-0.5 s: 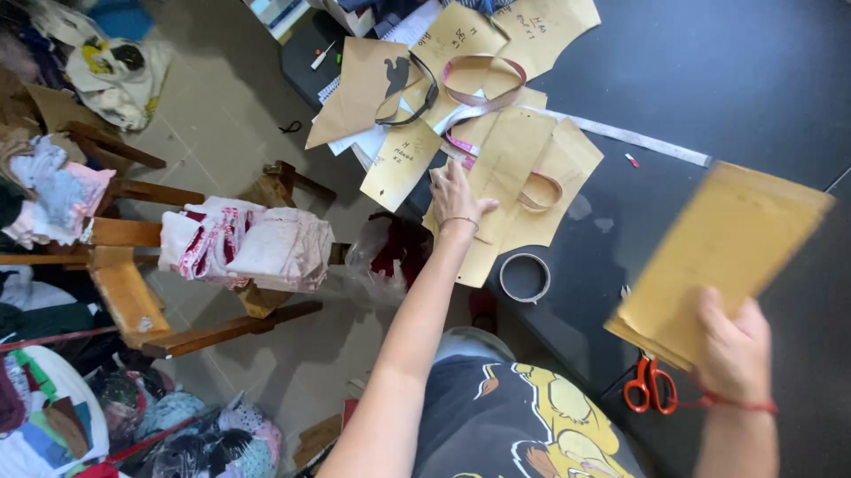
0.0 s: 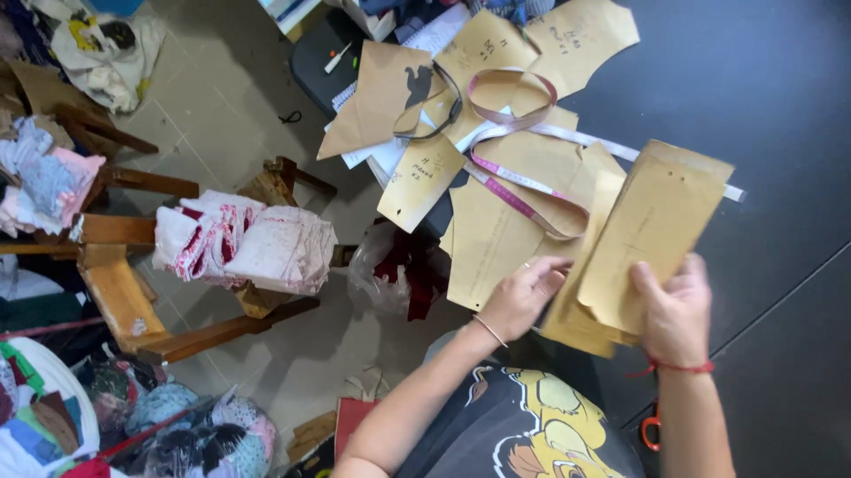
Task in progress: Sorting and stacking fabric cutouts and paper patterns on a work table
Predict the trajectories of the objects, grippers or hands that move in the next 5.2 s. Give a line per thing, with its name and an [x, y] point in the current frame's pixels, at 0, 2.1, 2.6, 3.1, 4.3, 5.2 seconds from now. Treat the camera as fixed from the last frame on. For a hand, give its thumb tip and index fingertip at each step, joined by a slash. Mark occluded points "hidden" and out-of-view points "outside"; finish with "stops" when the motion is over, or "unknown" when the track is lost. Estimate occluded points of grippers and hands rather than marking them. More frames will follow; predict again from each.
stack of tan paper patterns: [656, 239] [518, 199] stops

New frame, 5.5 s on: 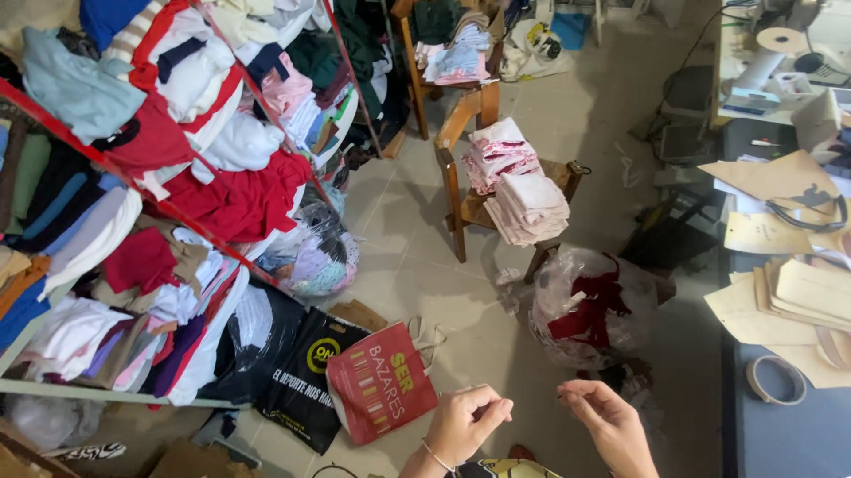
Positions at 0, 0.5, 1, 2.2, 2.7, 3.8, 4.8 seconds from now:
left hand: [507, 401]/[506, 420] [495, 406]/[492, 423] [511, 404]/[506, 423] [511, 408]/[505, 428] [510, 410]/[505, 429] [513, 414]/[506, 432] [498, 419]/[497, 433]
right hand: [571, 393]/[563, 389] [554, 396]/[550, 392] [569, 402]/[564, 398] [564, 405]/[557, 398] [561, 403]/[553, 399] [560, 411]/[552, 403] [548, 404]/[541, 397]

